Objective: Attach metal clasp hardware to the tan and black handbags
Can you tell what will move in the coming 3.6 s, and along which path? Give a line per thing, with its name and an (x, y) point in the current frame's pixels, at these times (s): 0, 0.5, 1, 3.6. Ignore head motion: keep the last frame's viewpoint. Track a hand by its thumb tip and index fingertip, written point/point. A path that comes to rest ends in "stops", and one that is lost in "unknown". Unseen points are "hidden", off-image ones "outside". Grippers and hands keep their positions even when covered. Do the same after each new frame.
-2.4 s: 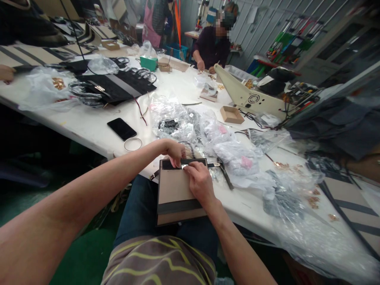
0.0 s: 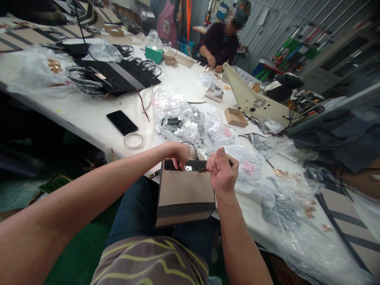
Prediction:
flat dark metal tool: (215, 168) (200, 162) (203, 161) (195, 160)
right hand: (220, 147)/(218, 170) (205, 145)/(205, 166) (209, 146)/(208, 166) (198, 129)/(204, 148)

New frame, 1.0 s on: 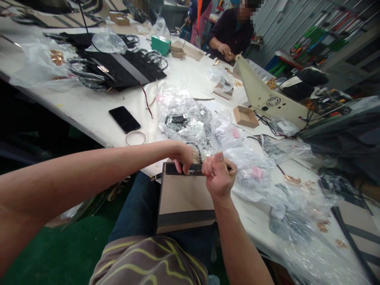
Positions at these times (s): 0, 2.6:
flat dark metal tool: (209, 169) (200, 165)
right hand: (217, 153)/(215, 175) (204, 131)/(210, 152)

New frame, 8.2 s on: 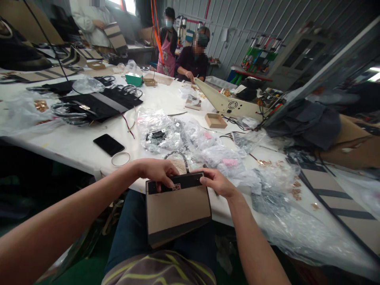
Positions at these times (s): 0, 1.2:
tan and black handbag: (178, 208) (170, 192)
square silver clasp plate: (176, 187) (172, 174)
left hand: (174, 193)/(179, 189) (162, 173)/(156, 171)
right hand: (199, 179)/(193, 175) (191, 173)/(188, 168)

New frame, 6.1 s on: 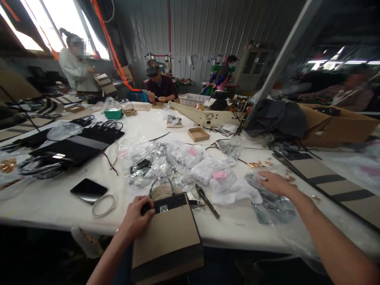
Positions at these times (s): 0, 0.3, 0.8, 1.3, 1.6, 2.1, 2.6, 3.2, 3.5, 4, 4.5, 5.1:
tan and black handbag: (167, 235) (167, 235) (166, 236) (166, 237) (165, 238) (165, 238) (165, 239) (165, 240) (165, 241) (164, 240) (157, 244) (160, 245)
narrow silver slotted plate: hidden hidden hidden hidden hidden hidden (184, 183) (185, 181) (183, 183) (173, 194) (155, 212) hidden
left hand: (152, 210)/(152, 209) (151, 210)/(153, 208) (150, 211)/(153, 208) (150, 212)/(153, 209) (150, 212)/(152, 210) (150, 212)/(152, 210) (150, 213)/(152, 210) (151, 212)/(153, 209) (150, 212)/(153, 210) (151, 212)/(153, 210) (139, 216)/(146, 203) (140, 213)/(143, 209)
right hand: (258, 178)/(257, 177) (252, 167)/(247, 164) (181, 182)/(182, 185) (182, 183)/(185, 186) (186, 183)/(184, 184) (185, 182)/(184, 185) (186, 182)/(185, 184) (185, 180)/(185, 181) (184, 182)/(184, 184) (169, 194)/(173, 195) (159, 209)/(154, 209) (144, 216)/(141, 215)

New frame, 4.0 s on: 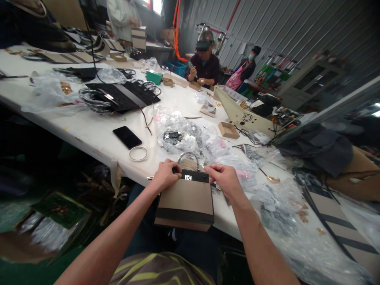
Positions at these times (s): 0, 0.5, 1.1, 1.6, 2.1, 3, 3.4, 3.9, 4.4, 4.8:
tan and black handbag: (185, 199) (184, 199) (183, 201) (183, 201) (183, 201) (182, 201) (181, 201) (182, 200) (184, 202) (183, 184)
narrow silver slotted plate: (205, 169) (189, 176) hidden hidden hidden hidden hidden (173, 174) stops
left hand: (178, 175)/(180, 174) (173, 173)/(178, 166) (169, 172)/(172, 170) (171, 173)/(172, 169) (171, 173)/(172, 168) (171, 172)/(172, 168) (171, 173)/(172, 169) (171, 173)/(172, 168) (172, 172)/(173, 168) (168, 173)/(169, 168)
right hand: (203, 167)/(203, 170) (193, 175)/(188, 174) (175, 175)/(172, 174) (179, 169)/(175, 169) (174, 171)/(173, 169) (175, 175)/(172, 171) (175, 176)/(173, 173) (182, 171)/(178, 168) (192, 184)/(188, 183) (198, 182)/(194, 183)

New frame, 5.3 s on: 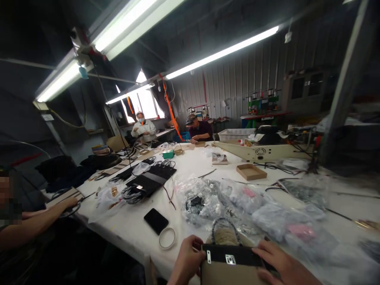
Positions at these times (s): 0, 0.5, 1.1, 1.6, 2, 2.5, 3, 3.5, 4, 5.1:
tan and black handbag: (230, 269) outside outside outside outside outside outside outside outside outside
left hand: (202, 254)/(202, 243) (231, 255)/(235, 240) (241, 247)/(245, 243) (241, 249)/(245, 246) (241, 249)/(244, 247) (241, 249)/(245, 248) (241, 250)/(244, 248) (241, 249)/(244, 248) (242, 249)/(244, 249) (242, 252)/(246, 246)
right hand: (259, 266)/(248, 250) (256, 266)/(249, 249) (254, 261)/(248, 259) (255, 250)/(247, 245) (249, 256)/(246, 254) (250, 255)/(247, 253) (251, 259)/(243, 252) (253, 263)/(245, 254) (253, 261)/(244, 255) (273, 238)/(273, 236)

